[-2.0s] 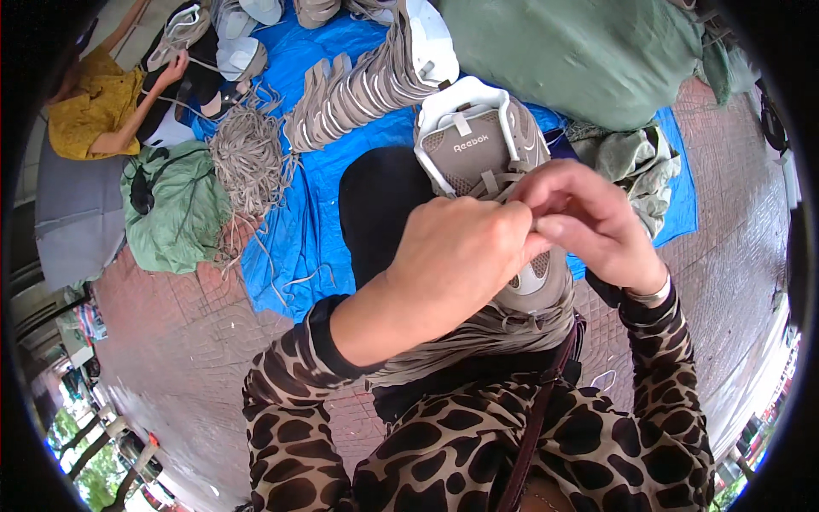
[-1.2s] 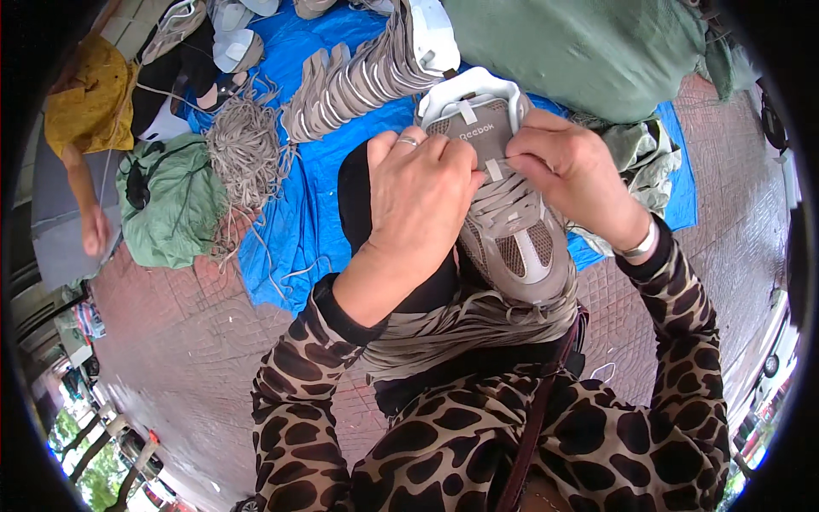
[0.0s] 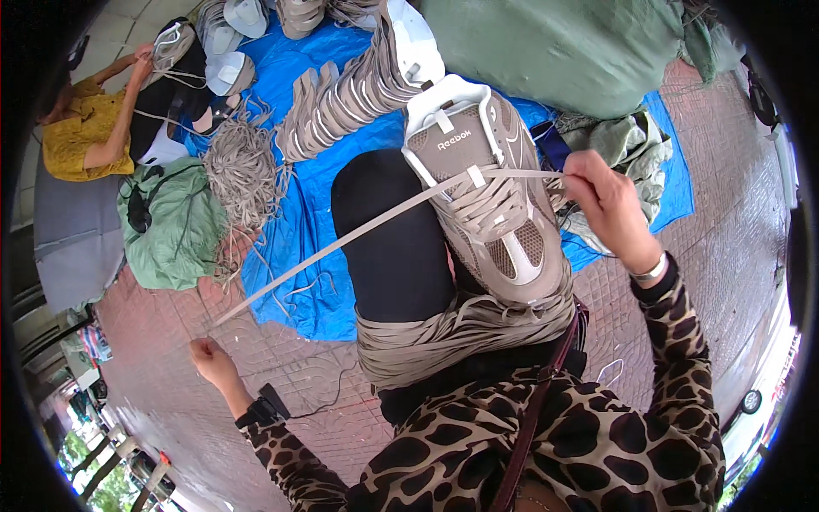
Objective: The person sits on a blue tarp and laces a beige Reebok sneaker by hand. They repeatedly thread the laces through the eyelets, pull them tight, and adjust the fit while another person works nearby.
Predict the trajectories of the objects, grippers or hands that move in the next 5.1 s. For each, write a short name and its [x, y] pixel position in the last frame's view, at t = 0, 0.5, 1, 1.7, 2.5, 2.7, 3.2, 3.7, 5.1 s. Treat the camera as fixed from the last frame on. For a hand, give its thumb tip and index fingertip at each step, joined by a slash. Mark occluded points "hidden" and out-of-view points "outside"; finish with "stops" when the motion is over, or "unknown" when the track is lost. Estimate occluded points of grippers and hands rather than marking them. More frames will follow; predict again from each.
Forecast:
left hand: [209, 340]/[208, 338] [224, 321]/[225, 314] [286, 231]/[282, 204] [425, 219]/[421, 217] [427, 212]/[427, 205] [435, 186]/[433, 188] [411, 15]/[409, 24] outside/[436, 21] [475, 222]/[461, 227]
right hand: [571, 182]/[570, 172] [694, 156]/[687, 143] [610, 131]/[599, 128] [517, 152]/[520, 146] [537, 183]/[531, 159] [501, 159]/[509, 153] outside [446, 20]/[430, 56] outside/[418, 18]

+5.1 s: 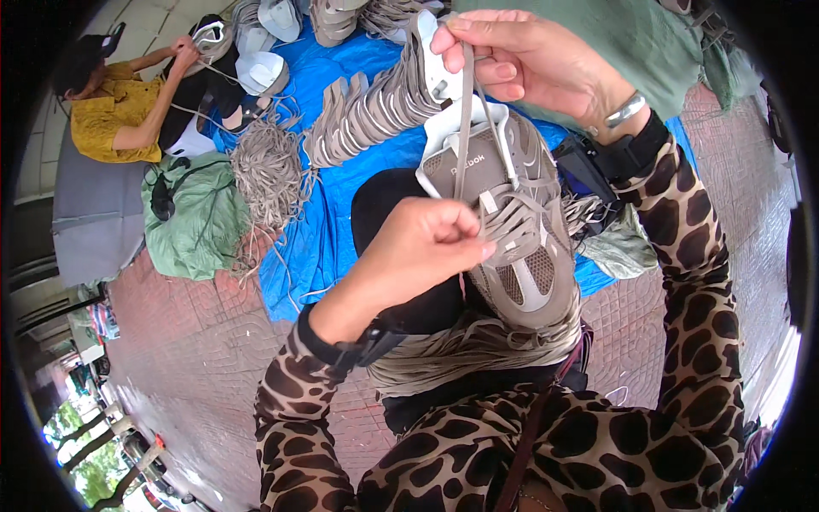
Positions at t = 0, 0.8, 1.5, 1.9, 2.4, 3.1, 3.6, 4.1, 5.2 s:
flat beige shoelace: [507, 221] [504, 220] [496, 221] [484, 237] [493, 223] [497, 222] [500, 226] [495, 223] [484, 242]
left hand: [485, 240]/[473, 244] [447, 129]/[428, 117] [421, 22]/[473, 46] outside/[500, 15] [455, 217]/[448, 209] [439, 205]/[439, 195] [469, 228]/[469, 214] [445, 236]/[439, 231] [230, 114]/[291, 67]
right hand: [459, 23]/[443, 49] outside outside [477, 85]/[454, 83] [477, 69]/[465, 103] [470, 91]/[461, 125] [462, 113]/[456, 145] [458, 123]/[463, 155] [671, 52]/[663, 93]

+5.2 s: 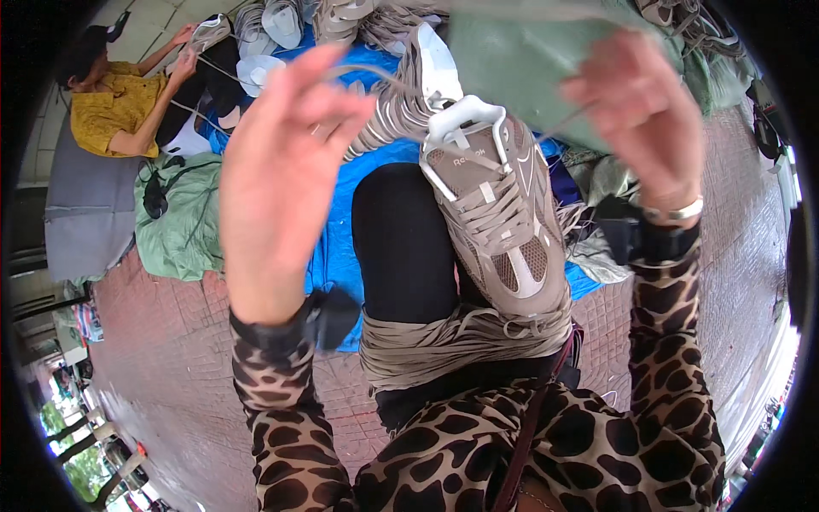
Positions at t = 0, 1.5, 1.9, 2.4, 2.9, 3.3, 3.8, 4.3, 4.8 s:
left hand: [262, 86]/[325, 51] [429, 213]/[429, 217] [437, 206]/[439, 203] [437, 209]/[442, 184] [448, 165]/[451, 165] [424, 37]/[428, 37] [439, 20]/[459, 26] [437, 156]/[442, 160] [487, 157]/[488, 140]
right hand: [649, 55]/[642, 88] [524, 156]/[531, 149] [524, 169]/[528, 163] [517, 162]/[509, 143] [476, 135]/[487, 134] [439, 44]/[431, 54] outside [564, 158]/[521, 105] [529, 157]/[482, 121]

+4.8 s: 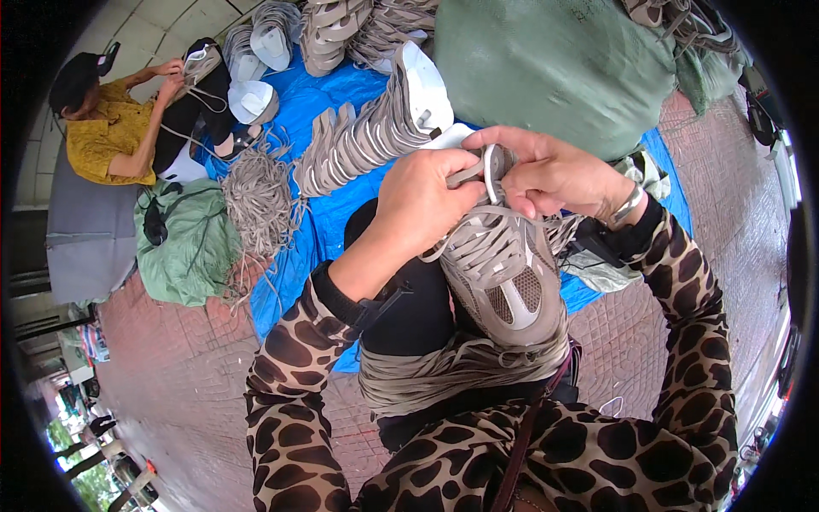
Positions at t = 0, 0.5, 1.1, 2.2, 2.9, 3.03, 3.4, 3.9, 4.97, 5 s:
beige Reebok sneaker upper: [494, 237] [487, 234] [481, 238] [479, 236] [476, 231] [475, 234] [484, 241] [478, 218] [209, 86] [216, 89]
flat beige shoelace: [488, 242] [479, 242] [476, 244] [454, 254] [470, 248] [470, 253] [480, 247] hidden hidden hidden
beige Reebok sneaker upper: hidden hidden hidden hidden hidden hidden hidden [508, 287] [569, 316] [563, 317]
left hand: [475, 187]/[476, 169] [437, 178]/[433, 167] [269, 190]/[282, 189] [426, 222]/[421, 217] [348, 138]/[351, 147] [350, 155]/[352, 165] [401, 267]/[393, 249] [507, 318]/[511, 276] [161, 134]/[160, 137] [172, 127]/[168, 130]
right hand: [516, 188]/[468, 151] [494, 151]/[470, 135] [518, 171]/[501, 152] [479, 258]/[472, 250] [470, 242]/[460, 234] [468, 242]/[458, 237] [561, 228]/[559, 204] [522, 255]/[518, 220] [573, 256]/[505, 231] [580, 255]/[508, 231]

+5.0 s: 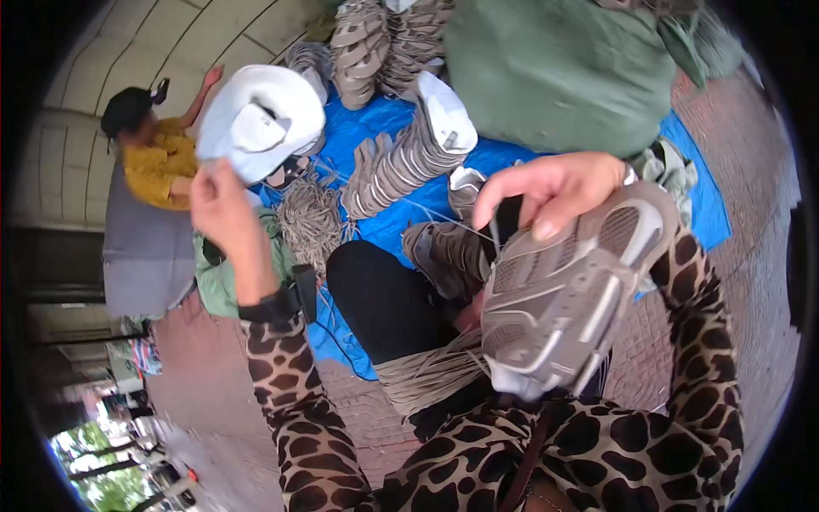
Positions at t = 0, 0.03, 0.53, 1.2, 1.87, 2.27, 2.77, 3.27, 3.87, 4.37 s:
beige Reebok sneaker upper: [261, 124] [268, 127] [498, 219] hidden hidden hidden hidden hidden hidden hidden
beige Reebok sneaker upper: [573, 292] [567, 292] [526, 87] [496, 225] [484, 232] stops
flat beige shoelace: [612, 266] [605, 257] [542, 257] [503, 257] [497, 253] [565, 317] [559, 284] [522, 225] [486, 177] [488, 249]
left hand: [227, 160]/[226, 163] [235, 156]/[231, 158] [516, 287]/[522, 253] [509, 309]/[517, 254] [485, 303]/[490, 285] [513, 367]/[528, 366] [444, 353]/[437, 375] [300, 327]/[325, 307] [245, 218]/[257, 223] [186, 296]/[189, 298]
right hand: [552, 226]/[495, 214] [556, 223]/[495, 213] [552, 124]/[544, 114] [541, 234]/[545, 223] [544, 336]/[542, 324] [689, 246]/[674, 228] [698, 171]/[693, 156] unknown

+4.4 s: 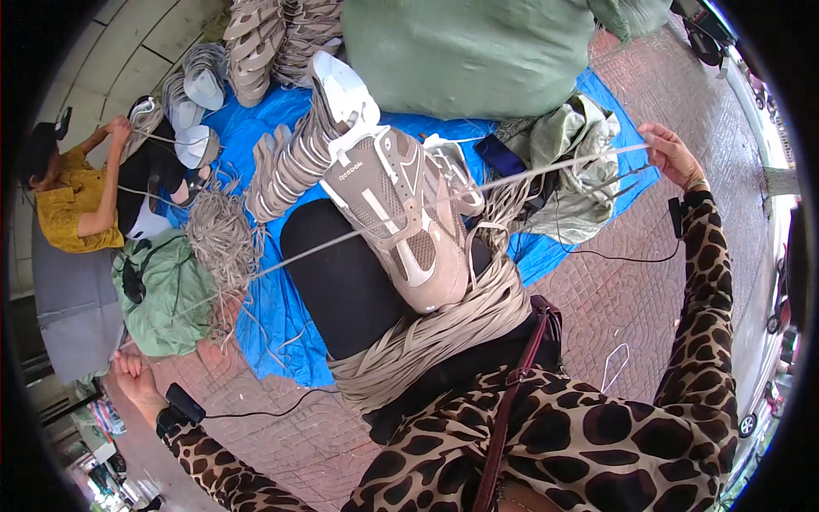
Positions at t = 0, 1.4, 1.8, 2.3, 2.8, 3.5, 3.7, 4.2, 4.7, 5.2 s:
flat beige shoelace: [403, 230] [444, 298] [433, 291] [401, 230] [407, 227] [400, 227] [400, 228] [402, 229] [419, 218] [409, 223]
left hand: [114, 348]/[117, 349] [433, 305]/[425, 308] [441, 312]/[418, 306] [391, 242]/[382, 230] [400, 236]/[391, 227] [399, 234]/[389, 225] [398, 234]/[389, 225] [397, 229]/[388, 225] [389, 236]/[374, 229] [168, 343]/[166, 340]
right hand: [653, 134]/[645, 129] [474, 286]/[465, 277] [450, 288]/[443, 286] [427, 217]/[425, 215] [428, 216]/[428, 214] [418, 217]/[418, 214] [424, 217]/[422, 210] [415, 220]/[412, 214] [495, 184]/[491, 178] [642, 141]/[636, 141]

